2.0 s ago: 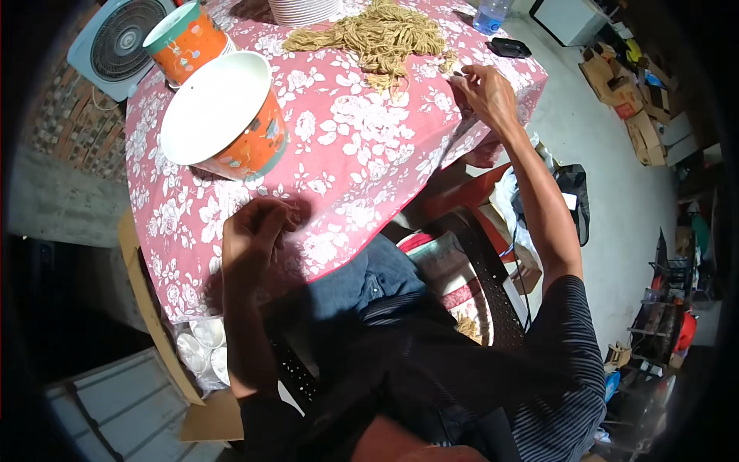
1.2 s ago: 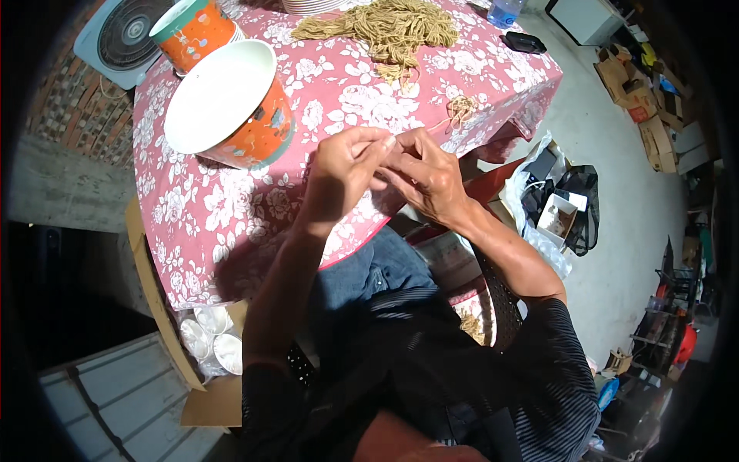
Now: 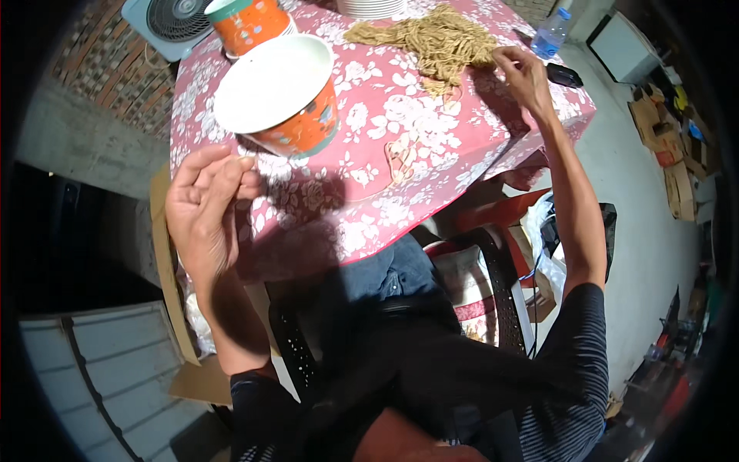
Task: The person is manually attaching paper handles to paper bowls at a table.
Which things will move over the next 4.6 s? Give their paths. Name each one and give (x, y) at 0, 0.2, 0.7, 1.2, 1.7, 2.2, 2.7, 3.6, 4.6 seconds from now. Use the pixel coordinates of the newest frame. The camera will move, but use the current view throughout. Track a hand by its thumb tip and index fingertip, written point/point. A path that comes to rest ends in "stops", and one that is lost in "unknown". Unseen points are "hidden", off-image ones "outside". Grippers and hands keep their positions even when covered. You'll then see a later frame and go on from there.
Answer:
orange paper bowl with white interior: (278, 95) (278, 95) (278, 95) (278, 95) (278, 95) (278, 95) (278, 95) (277, 110) (275, 112)
tan twisted paper handle string: (390, 171) (373, 184) (356, 190) (341, 151) (331, 154) (334, 209) (338, 208) (336, 130) (323, 124)
left hand: (228, 167)/(223, 146) (232, 172)/(228, 155) (199, 221)/(192, 200) (160, 234)/(152, 220) (146, 238)/(139, 225) (332, 203)/(335, 183) (326, 211)/(331, 191) (289, 146)/(278, 117) (291, 136)/(278, 104)
right hand: (496, 55)/(493, 53) (406, 150)/(400, 130) (418, 106)/(424, 107) (483, 77)/(488, 74) (527, 51)/(528, 48) (332, 221)/(328, 201) (349, 213)/(350, 217) (346, 139)/(345, 127) (339, 134)/(338, 123)

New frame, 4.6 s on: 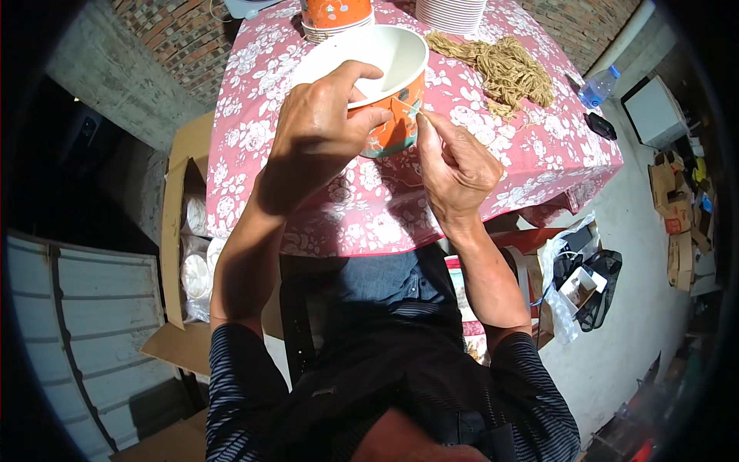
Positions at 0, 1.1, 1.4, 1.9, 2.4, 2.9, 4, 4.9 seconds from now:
orange paper bowl with white interior: (372, 83) (368, 77) (370, 72) (363, 71) (361, 79) (354, 79) (284, 100) (288, 130)
tan twisted paper handle string: (413, 110) (408, 114) (414, 114) (413, 112) (413, 113) (407, 111) (410, 114) (396, 105)
left hand: (380, 110)/(375, 77) (387, 111)/(388, 77) (392, 95)/(397, 83) (394, 113)/(400, 108) (398, 104)/(404, 103) (400, 101)/(396, 106) (405, 96)/(396, 105) (373, 115)/(375, 99)
right hand: (425, 123)/(429, 113) (413, 126)/(417, 119) (420, 125)/(425, 120) (423, 126)/(427, 121) (421, 124)/(426, 122) (416, 124)/(419, 122) (441, 95)/(434, 92) (410, 109)/(413, 112)

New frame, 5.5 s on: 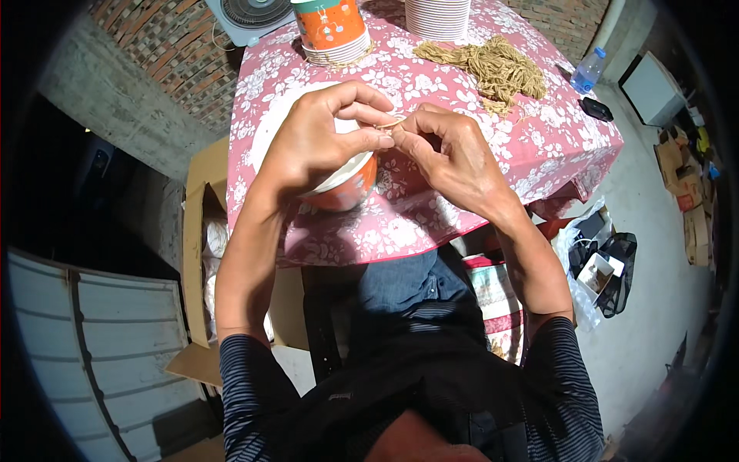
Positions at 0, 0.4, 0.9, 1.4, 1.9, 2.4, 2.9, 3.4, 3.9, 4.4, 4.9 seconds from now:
orange paper bowl with white interior: (321, 148) (323, 149) (332, 149) (333, 150) (329, 153) (342, 157) (343, 157) (330, 157) (342, 159) stops
tan twisted paper handle string: (390, 125) (392, 126) (391, 129) (386, 137) (378, 138) (387, 140) (382, 139) (379, 142) (393, 147) stops
left hand: (385, 139)/(386, 112) (387, 135)/(388, 121) (384, 125)/(385, 118) (380, 126)/(379, 122) (370, 120)/(366, 113) (370, 136)/(371, 136) (368, 125)/(370, 118) (370, 125)/(365, 115) (385, 143)/(385, 146) (381, 128)/(390, 132) (387, 132)/(392, 129)
right hand: (400, 135)/(408, 143) (404, 135)/(410, 145) (400, 130)/(392, 126) (396, 135)/(394, 135) (392, 141)/(389, 137) (396, 142)/(390, 139) (397, 148)/(393, 144) (394, 151)/(390, 146) (403, 142)/(399, 138) (394, 151)/(399, 144) (401, 149)/(405, 136)

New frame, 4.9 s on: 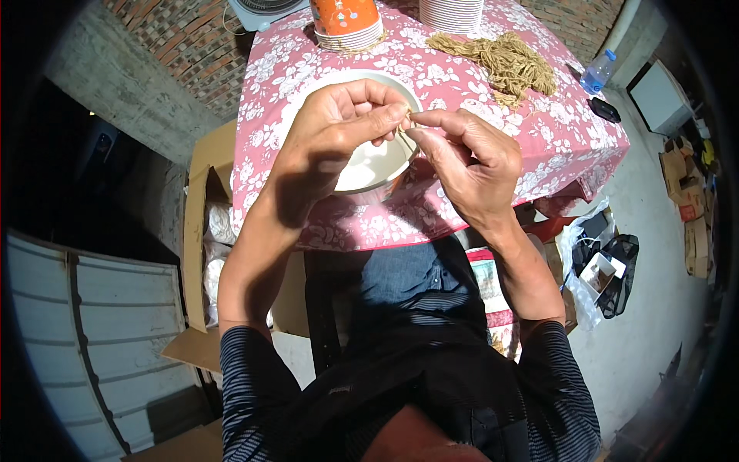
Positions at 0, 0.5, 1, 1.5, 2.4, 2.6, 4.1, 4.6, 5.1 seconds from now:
orange paper bowl with white interior: (357, 141) (355, 141) (359, 142) (341, 128) (360, 85) stops
tan twisted paper handle string: (405, 125) (409, 133) (418, 130) (436, 138) (500, 103) (428, 117) (403, 150) (465, 186) (464, 134)
left hand: (403, 112)/(408, 111) (406, 114)/(402, 97) (403, 118)/(403, 111) (414, 148)/(424, 136) (364, 142)/(375, 130) (340, 130)/(355, 114) (391, 376)/(401, 368) (455, 192)/(460, 177) (418, 159)/(425, 176)
right hand: (416, 131)/(420, 118) (421, 126)/(421, 122) (435, 127)/(433, 129) (450, 130)/(453, 130) (511, 99)/(503, 99) (489, 115)/(482, 121) (453, 164)/(447, 166) (511, 152)/(488, 152) (529, 147)/(532, 104)

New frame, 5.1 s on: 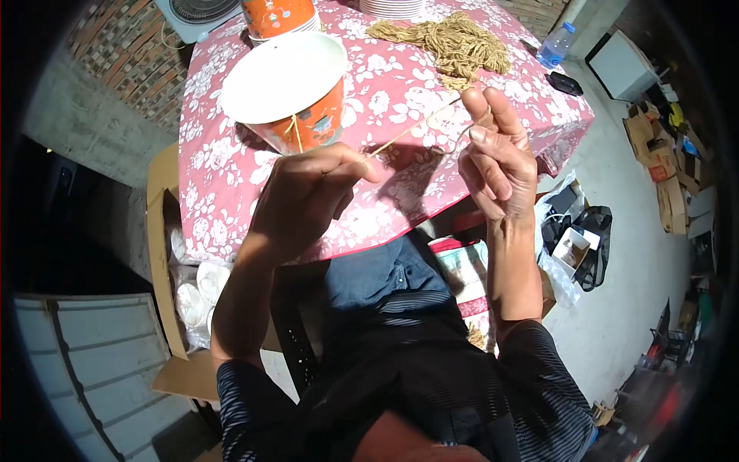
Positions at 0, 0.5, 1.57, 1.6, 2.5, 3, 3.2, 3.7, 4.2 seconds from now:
orange paper bowl with white interior: (286, 92) (286, 92) (321, 50) (325, 49) (307, 102) (313, 111) stops
tan twisted paper handle string: (404, 132) (405, 137) (405, 5) outside (436, 58) (352, 156) (352, 154) (349, 152) (346, 156)
left hand: (356, 167)/(367, 183) (347, 181)/(354, 183) (337, 97)/(349, 95) (369, 113)/(377, 112) (289, 158)/(288, 142) (327, 163)/(307, 155) (326, 169)/(306, 157) (331, 174)/(309, 156) (337, 169)/(330, 137)
right hand: (481, 137)/(481, 88) (509, 103)/(502, 77) outside outside (493, 45)/(473, 43) (365, 169)/(358, 184) (362, 169)/(355, 184) (356, 162)/(351, 179) (358, 164)/(350, 182)

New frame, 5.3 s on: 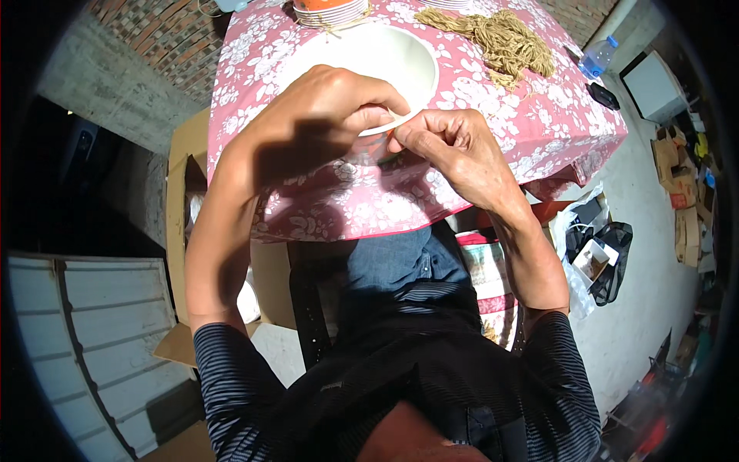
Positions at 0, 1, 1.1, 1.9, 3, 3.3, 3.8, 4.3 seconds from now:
orange paper bowl with white interior: (364, 85) (355, 102) (355, 101) (344, 103) (366, 91) (378, 90) (389, 92) (387, 97)
tan twisted paper handle string: (394, 125) (367, 89) (366, 91) (385, 112) (407, 89) (421, 79) (409, 112) (418, 101)
left hand: (382, 114)/(392, 110) (354, 60)/(354, 63) (346, 60)/(346, 63) (358, 100)/(357, 108) (387, 110)/(389, 125) (395, 107)/(394, 119) (406, 127)/(411, 103) (398, 111)/(399, 106)
right hand: (404, 130)/(392, 147) (383, 113)/(376, 118) (383, 113)/(377, 117) (393, 128)/(395, 112) (436, 97)/(427, 80) (424, 117)/(427, 103) (426, 126)/(431, 127) (438, 96)/(426, 88)

